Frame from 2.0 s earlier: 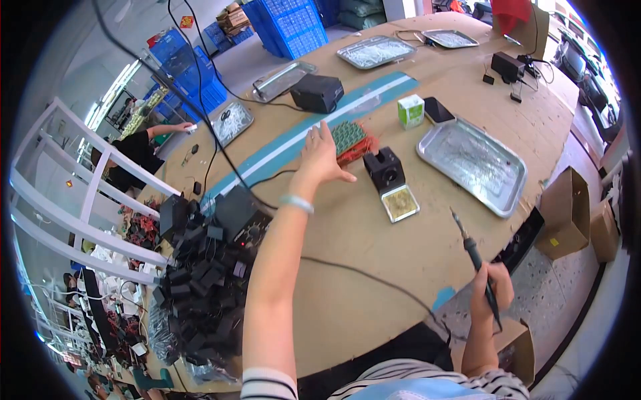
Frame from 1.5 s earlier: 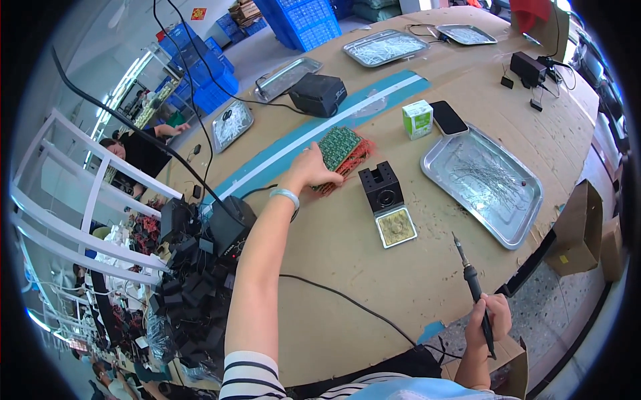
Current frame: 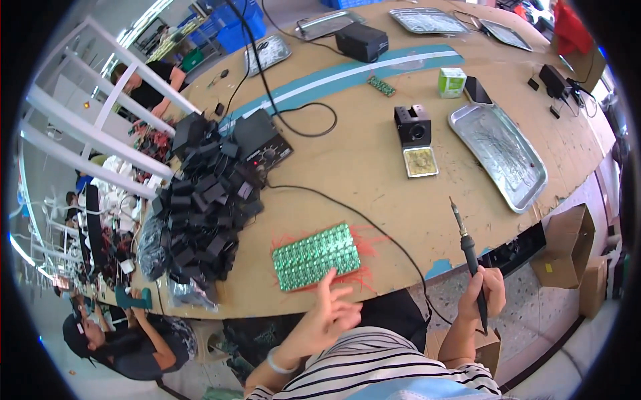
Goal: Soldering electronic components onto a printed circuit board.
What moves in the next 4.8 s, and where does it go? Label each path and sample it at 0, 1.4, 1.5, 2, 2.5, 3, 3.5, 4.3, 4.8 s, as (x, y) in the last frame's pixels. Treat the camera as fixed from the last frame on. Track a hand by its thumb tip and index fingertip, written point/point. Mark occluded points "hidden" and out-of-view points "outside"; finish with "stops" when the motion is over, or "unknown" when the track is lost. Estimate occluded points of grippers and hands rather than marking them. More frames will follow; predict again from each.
soldering iron: (470, 254) (464, 263) (462, 269) (430, 255) (392, 279) (364, 274) (357, 274) (370, 275) (374, 280)
left hand: (358, 318)/(330, 270) (314, 280)/(337, 267) (304, 287)/(322, 269) (217, 225)/(204, 222) (248, 257)/(255, 254) (304, 245)/(306, 241) (306, 247)/(308, 244) (308, 250)/(303, 252) (304, 251)/(305, 248)
right hand: (477, 270)/(481, 269) (478, 285)/(478, 283) (475, 294)/(475, 292) (447, 276)/(447, 274) (413, 292)/(414, 291) (386, 284)/(387, 284) (376, 284)/(374, 282) (382, 294)/(385, 292) (390, 300)/(386, 296)

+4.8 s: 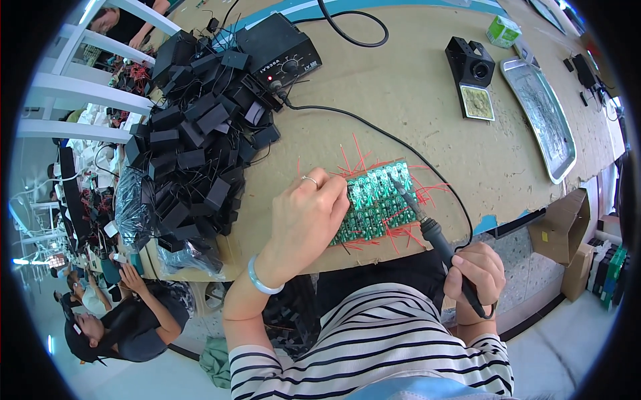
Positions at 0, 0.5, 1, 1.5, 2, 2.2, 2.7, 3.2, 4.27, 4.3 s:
soldering iron: (436, 237) (440, 245) (423, 249) (412, 246) (417, 250) (433, 244) (434, 248) (436, 249) (438, 227) (437, 226)
left hand: (339, 193)/(340, 190) (321, 258)/(336, 246) (350, 217)/(349, 208) (352, 211)/(349, 202) (353, 209)/(351, 204) (352, 209)/(351, 205) (351, 207)/(345, 206) (347, 209)/(341, 204) (264, 172)/(279, 169) (288, 173)/(301, 171)
right hand: (450, 261)/(456, 259) (454, 267)/(461, 265) (438, 269)/(445, 266) (429, 263)/(431, 259) (433, 268)/(437, 267) (447, 265)/(452, 262) (448, 268)/(455, 264) (451, 270)/(458, 268) (456, 245)/(463, 244) (455, 242)/(462, 242)

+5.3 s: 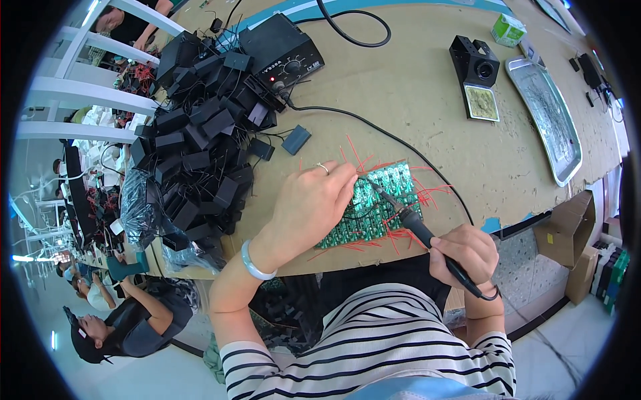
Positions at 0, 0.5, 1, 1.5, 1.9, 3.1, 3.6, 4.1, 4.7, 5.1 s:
soldering iron: (418, 227) (452, 225) (450, 237) (434, 243) (424, 244) (447, 250) (457, 251) (455, 242) (427, 265) (423, 261)
left hand: (352, 180)/(348, 179) (353, 182)/(349, 183) (349, 188)/(350, 171) (357, 215)/(361, 202) (360, 206)/(359, 199) (360, 205)/(362, 200) (358, 213)/(357, 196) (170, 191)/(161, 191) (318, 257)/(328, 244) (355, 222)/(355, 217)
right hand: (434, 242)/(436, 240) (464, 248)/(473, 245) (464, 258)/(472, 256) (449, 261)/(456, 259) (443, 259)/(446, 258) (459, 271)/(466, 270) (469, 277)/(477, 271) (472, 266)/(475, 261) (442, 282)/(447, 282) (437, 276)/(443, 275)

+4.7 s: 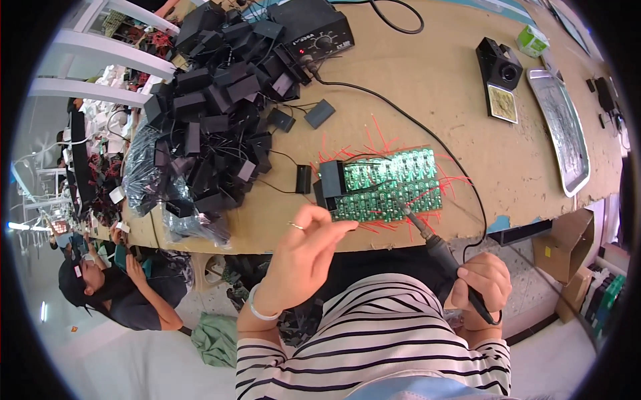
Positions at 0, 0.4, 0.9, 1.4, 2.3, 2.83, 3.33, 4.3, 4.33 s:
soldering iron: (442, 253) (438, 249) (432, 251) (450, 253) (430, 254) (442, 262) (450, 258) (455, 254) (455, 254)
left hand: (333, 235)/(346, 222) (374, 203)/(375, 198) (374, 207)/(373, 200) (372, 205)/(372, 204) (373, 205)/(373, 204) (372, 205)/(372, 204) (372, 204)/(371, 205) (337, 234)/(309, 191) (336, 235)/(307, 192)
right hand: (455, 272)/(462, 271) (450, 266)/(458, 264) (443, 269)/(448, 266) (460, 274)/(466, 272) (441, 272)/(445, 270) (447, 283)/(452, 283) (460, 279)/(465, 278) (464, 276)/(471, 276) (464, 276)/(471, 276)

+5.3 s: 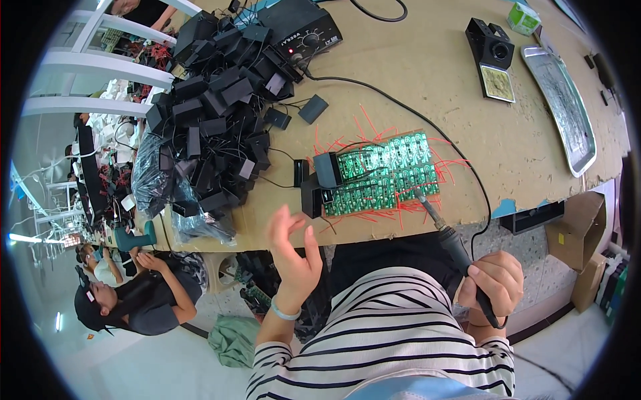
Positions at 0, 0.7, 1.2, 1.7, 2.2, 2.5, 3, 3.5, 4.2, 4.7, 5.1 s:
soldering iron: (455, 247) (448, 251) (431, 252) (428, 255) (442, 256) (442, 257) (442, 253) (448, 250) (450, 245) (439, 238) (435, 237)
left hand: (306, 227)/(282, 205) (343, 220)/(359, 217) (368, 206)/(371, 201) (369, 206)/(372, 201) (369, 207)/(372, 202) (368, 208)/(371, 203) (349, 202)/(341, 198) (259, 180)/(267, 173) (350, 253)/(363, 246) (378, 182)/(374, 179) (377, 182)/(373, 179)
right hand: (468, 269)/(473, 268) (461, 272)/(465, 271) (446, 271)/(448, 269) (440, 274)/(443, 272) (452, 276)/(457, 275) (452, 277)/(457, 276) (453, 275)/(459, 273) (460, 273)/(467, 271) (461, 264)/(468, 263) (452, 256)/(456, 255) (448, 256)/(451, 253)

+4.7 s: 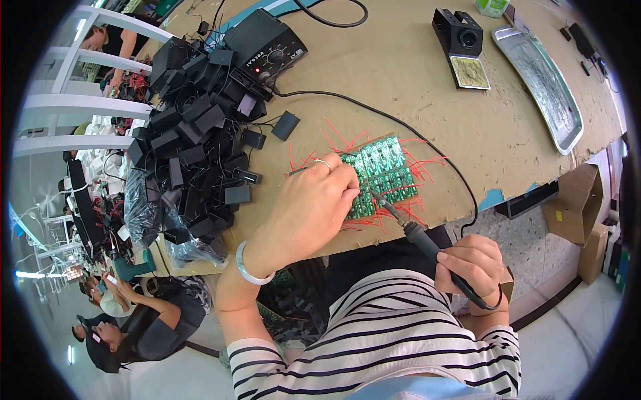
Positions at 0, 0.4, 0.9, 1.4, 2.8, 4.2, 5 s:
soldering iron: (422, 240) (418, 240) (438, 244) (436, 251) (418, 256) (450, 248) (497, 223)
black box capacitor with leads: (300, 181) (300, 181) (300, 181) (300, 181) (300, 181) (300, 181) (209, 292)
black box capacitor with leads: (287, 210) (287, 210) (287, 210) (287, 210) (287, 210) (287, 210) (228, 315)
black box capacitor with leads: hidden hidden hidden hidden (296, 194) (295, 197) (221, 302)
narrow circuit board strip with red wires: (357, 183) (357, 183) (357, 183) (357, 183) (357, 183) (357, 183) (171, 323)
left hand: (352, 192)/(348, 190) (352, 192)/(347, 189) (352, 193)/(346, 191) (350, 192)/(347, 186) (353, 218)/(358, 210) (359, 221)/(358, 209) (179, 326)/(160, 282)
right hand: (438, 256)/(440, 255) (433, 256)/(435, 254) (449, 265)/(455, 263) (451, 271)/(456, 269) (436, 270)/(437, 270) (462, 272)/(469, 270) (511, 256)/(516, 245)

